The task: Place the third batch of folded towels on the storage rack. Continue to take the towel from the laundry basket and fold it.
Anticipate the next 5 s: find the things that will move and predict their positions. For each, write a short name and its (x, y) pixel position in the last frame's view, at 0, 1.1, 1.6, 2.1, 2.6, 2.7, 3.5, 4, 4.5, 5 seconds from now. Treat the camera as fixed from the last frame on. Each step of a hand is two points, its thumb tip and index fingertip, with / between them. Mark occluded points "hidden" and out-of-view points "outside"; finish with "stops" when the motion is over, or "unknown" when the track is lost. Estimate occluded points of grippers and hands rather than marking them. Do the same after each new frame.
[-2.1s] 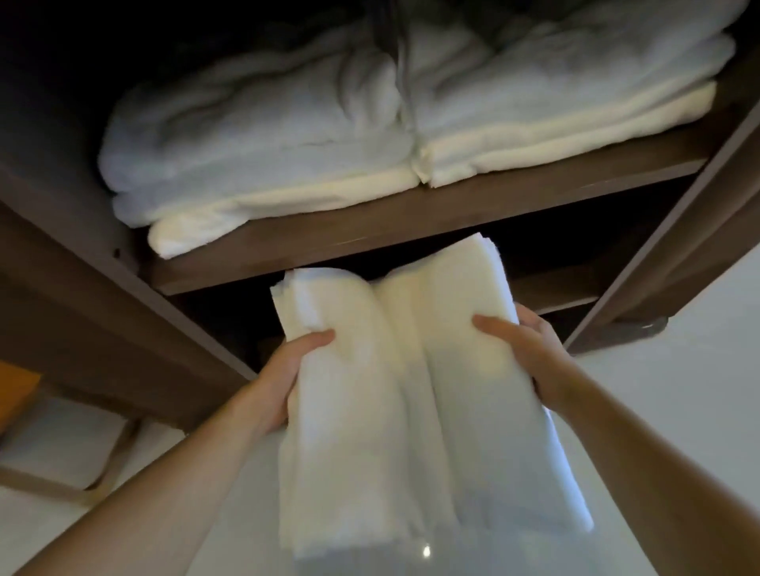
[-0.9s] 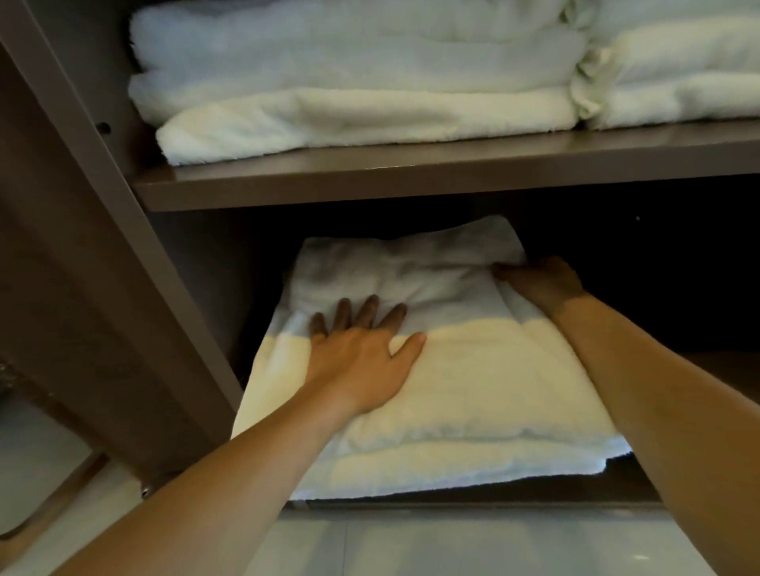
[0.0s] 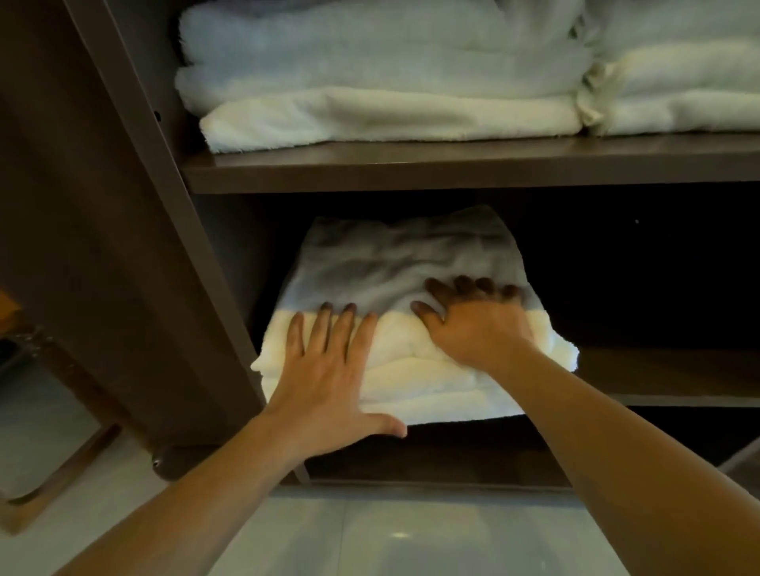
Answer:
stack of folded white towels: (410, 318) (395, 271) (390, 263) (390, 263) hidden hidden hidden hidden hidden hidden
left hand: (405, 418)/(368, 313) (374, 323)/(362, 266) (368, 360)/(356, 299) unknown
right hand: (419, 305)/(432, 278) (401, 286)/(414, 253) (417, 388)/(433, 324) unknown

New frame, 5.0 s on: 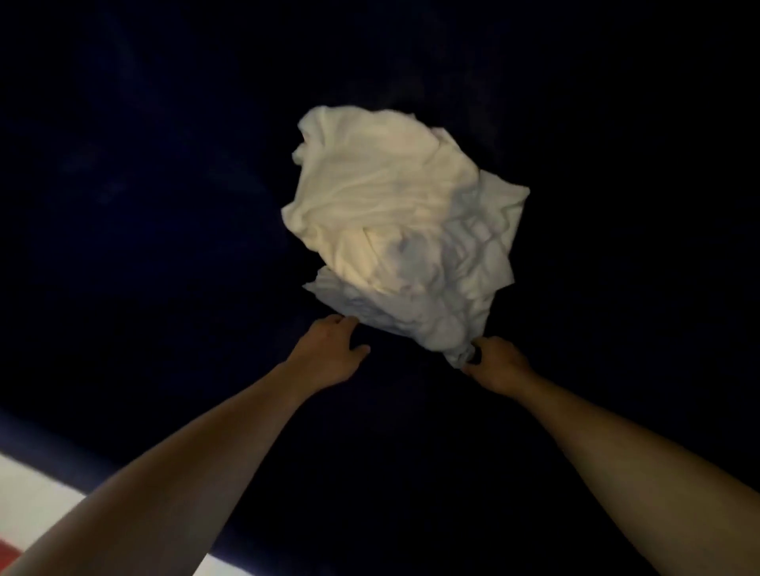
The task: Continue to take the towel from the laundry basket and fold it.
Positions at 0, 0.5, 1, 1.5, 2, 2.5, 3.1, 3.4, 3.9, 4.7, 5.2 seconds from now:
loose white towel: (398, 232) (396, 246) (382, 237) (346, 359) hidden hidden hidden hidden hidden hidden hidden
left hand: (370, 344)/(361, 320) (370, 337)/(360, 321) (377, 328)/(372, 308) (334, 283)/(368, 217) unknown
right hand: (458, 356)/(468, 366) (409, 308)/(418, 315) (401, 319)/(406, 327) (332, 276)/(322, 298) unknown

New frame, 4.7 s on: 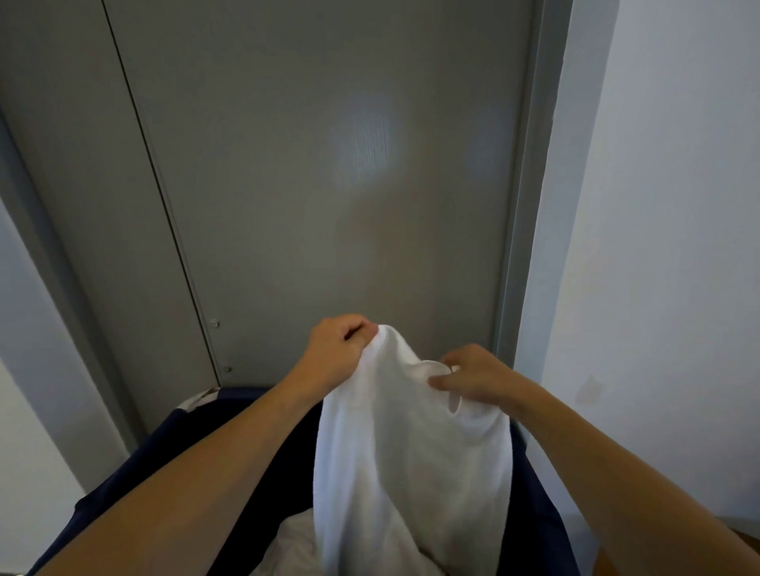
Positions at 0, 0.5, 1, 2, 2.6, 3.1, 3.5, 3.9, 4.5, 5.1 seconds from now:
loose white towel: (410, 463) (407, 458) (412, 470) (408, 479) (406, 474) (435, 480) (419, 471) (396, 485) (391, 481) (411, 470)
left hand: (371, 326)/(364, 349) (398, 345)/(383, 375) (384, 347)/(381, 369) (355, 351)/(341, 377) (373, 381)/(361, 403) (405, 378)/(406, 377) (367, 375)/(361, 394) (393, 355)/(391, 372) (368, 363)/(366, 381) (357, 398)/(345, 418)
right hand: (432, 379)/(438, 384) (413, 322)/(418, 344) (419, 366)/(419, 367) (425, 362)/(428, 369) (424, 325)/(439, 345) (409, 345)/(413, 360) (452, 326)/(465, 350) (390, 363)/(403, 377) (388, 365)/(382, 354) (443, 321)/(442, 339)

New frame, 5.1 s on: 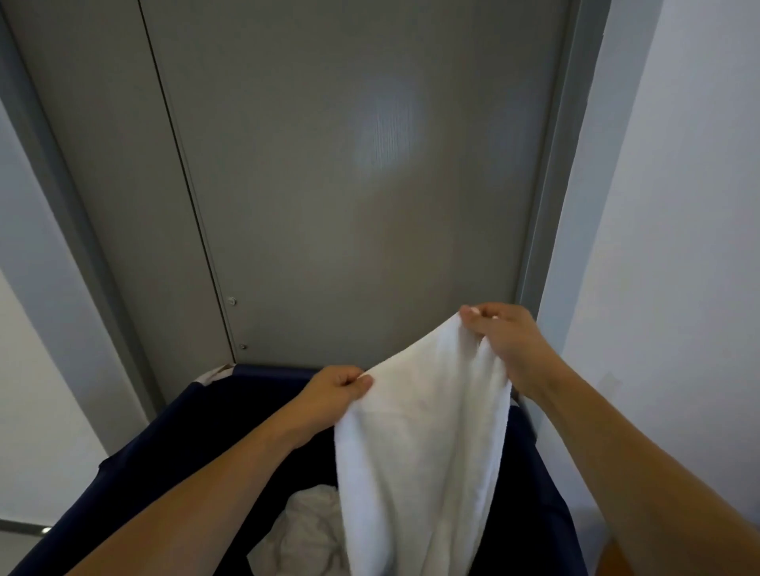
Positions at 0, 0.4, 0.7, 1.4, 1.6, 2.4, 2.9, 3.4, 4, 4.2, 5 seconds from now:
loose white towel: (422, 451) (392, 471) (425, 464) (437, 503) (427, 511) (428, 518) (427, 499) (415, 516) (410, 518) (407, 519) (376, 460)
left hand: (370, 378)/(358, 397) (405, 356)/(406, 373) (384, 388)/(371, 405) (434, 383)/(439, 397) (426, 423)/(435, 396) (419, 423)/(424, 419) (417, 390)/(431, 395) (413, 441)/(416, 423) (401, 429)/(409, 424) (394, 429)/(409, 426) (337, 316)/(347, 319)
right hand: (461, 305)/(459, 324) (396, 375)/(395, 375) (437, 335)/(443, 353) (428, 360)/(425, 377) (437, 392)/(430, 395) (435, 410)/(430, 406) (419, 397)/(429, 401) (408, 426)/(418, 423) (405, 435)/(407, 431) (398, 455)/(404, 450) (405, 444)/(412, 460)

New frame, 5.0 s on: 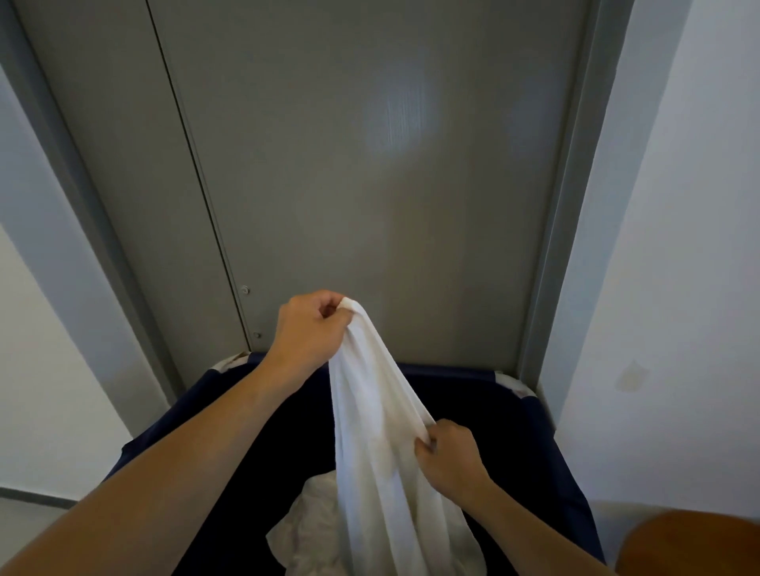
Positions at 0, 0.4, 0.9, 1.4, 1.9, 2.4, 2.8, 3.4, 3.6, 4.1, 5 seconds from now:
loose white towel: (386, 451) (414, 432) (399, 438) (375, 482) (385, 471) (372, 469) (391, 482) (405, 494) (392, 494) (359, 473) (365, 487)
left hand: (345, 305)/(355, 308) (290, 317)/(301, 319) (300, 306)/(309, 306) (429, 411)/(411, 333) (385, 351)/(393, 355) (356, 339)/(366, 345) (362, 383)/(369, 375) (402, 401)/(402, 403) (389, 397)/(385, 395) (343, 382)/(336, 385) (339, 375)/(318, 372)
right hand: (417, 435)/(424, 451) (439, 347)/(447, 342) (437, 367)/(458, 372) (403, 373)/(404, 374) (407, 421)/(414, 401) (427, 459)/(439, 468) (419, 409)/(435, 408) (413, 453)/(423, 434) (426, 469)/(440, 456) (456, 480)/(465, 472) (456, 456)/(450, 444)

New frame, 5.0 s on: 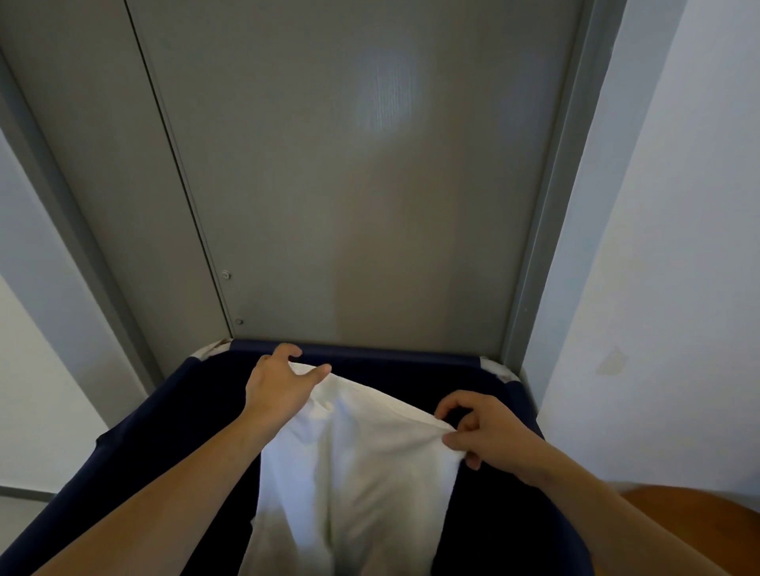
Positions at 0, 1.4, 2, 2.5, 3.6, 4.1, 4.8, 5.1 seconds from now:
loose white towel: (354, 475) (412, 481) (402, 491) (397, 451) (333, 361) (308, 405) outside hidden
left hand: (326, 362)/(304, 360) (411, 395)/(418, 379) (396, 394)/(399, 379) (353, 351)/(353, 339) (209, 190)/(200, 178) (204, 260)/(207, 268) unknown
right hand: (445, 442)/(439, 430) (411, 385)/(414, 386) (393, 413)/(406, 403) (480, 454)/(490, 461) (502, 197)/(498, 200) (433, 268)/(446, 305) unknown

